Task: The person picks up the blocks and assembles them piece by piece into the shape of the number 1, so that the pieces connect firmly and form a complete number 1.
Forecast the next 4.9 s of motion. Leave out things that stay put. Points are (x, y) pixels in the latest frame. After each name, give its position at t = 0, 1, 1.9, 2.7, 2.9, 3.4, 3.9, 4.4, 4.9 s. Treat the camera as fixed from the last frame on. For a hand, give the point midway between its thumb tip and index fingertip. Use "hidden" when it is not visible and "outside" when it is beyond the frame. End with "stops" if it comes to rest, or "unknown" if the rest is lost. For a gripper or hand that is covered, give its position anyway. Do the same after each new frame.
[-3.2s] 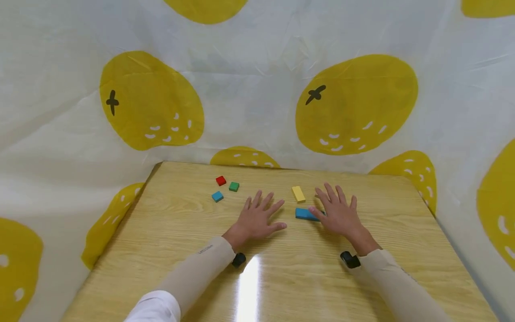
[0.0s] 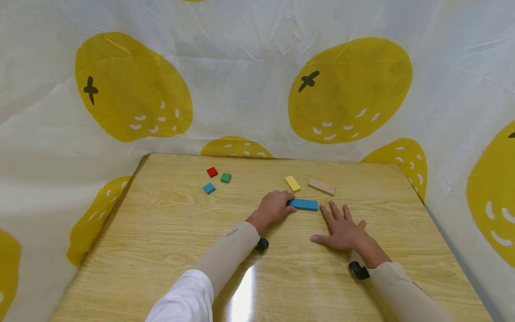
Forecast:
long blue block: (303, 205) (302, 205) (298, 204) (288, 207) (284, 208) (275, 208) (270, 209) (266, 210) (262, 214)
left hand: (299, 209) (300, 205) (296, 206) (285, 207) (281, 208) (272, 209) (266, 211) (263, 212) (259, 215)

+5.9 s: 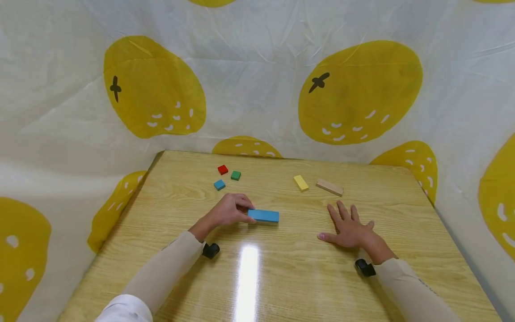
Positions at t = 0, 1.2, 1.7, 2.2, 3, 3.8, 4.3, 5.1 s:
long blue block: (263, 216) (263, 223) (263, 226) (264, 228) stops
left hand: (261, 218) (260, 226) (261, 228) (263, 229) stops

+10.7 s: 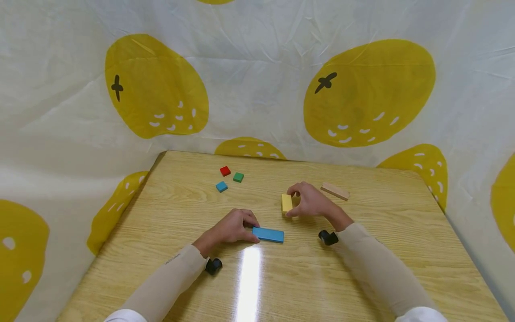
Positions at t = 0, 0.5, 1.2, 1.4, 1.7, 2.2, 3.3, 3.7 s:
yellow rectangular block: (286, 204) (283, 208) (280, 209) (279, 210) (278, 212) (275, 214) stops
right hand: (292, 207) (288, 211) (285, 213) (283, 213) (282, 214) (279, 217) (276, 220) (276, 220)

